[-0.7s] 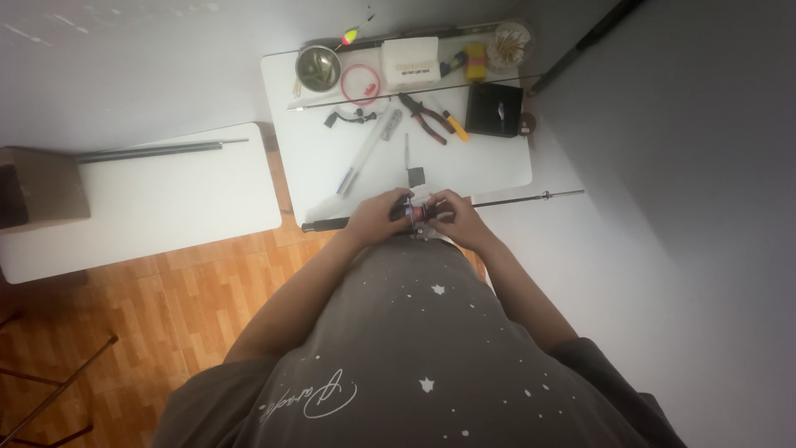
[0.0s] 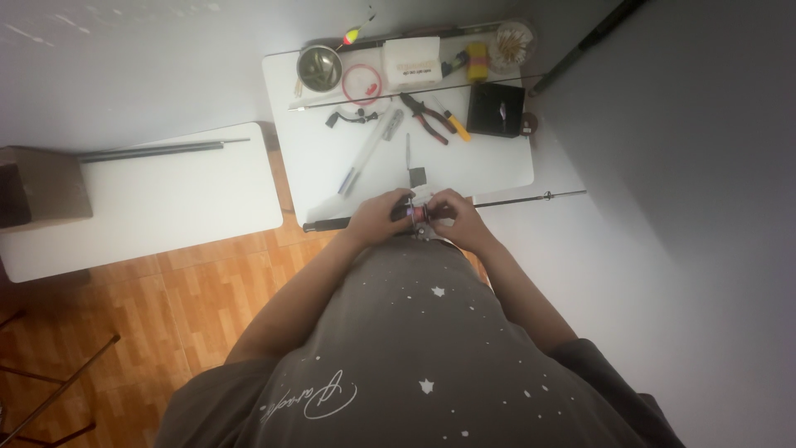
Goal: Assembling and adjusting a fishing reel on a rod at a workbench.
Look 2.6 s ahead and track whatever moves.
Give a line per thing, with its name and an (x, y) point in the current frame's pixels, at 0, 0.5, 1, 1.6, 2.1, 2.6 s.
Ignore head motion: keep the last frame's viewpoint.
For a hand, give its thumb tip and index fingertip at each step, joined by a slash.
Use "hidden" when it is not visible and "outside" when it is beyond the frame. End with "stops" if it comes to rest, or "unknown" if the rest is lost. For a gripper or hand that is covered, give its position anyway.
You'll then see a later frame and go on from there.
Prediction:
right hand: (430, 224)/(430, 210) (432, 212)/(428, 207) (430, 227)/(428, 208) (424, 226)/(423, 194) (430, 221)/(427, 205) (431, 218)/(430, 213)

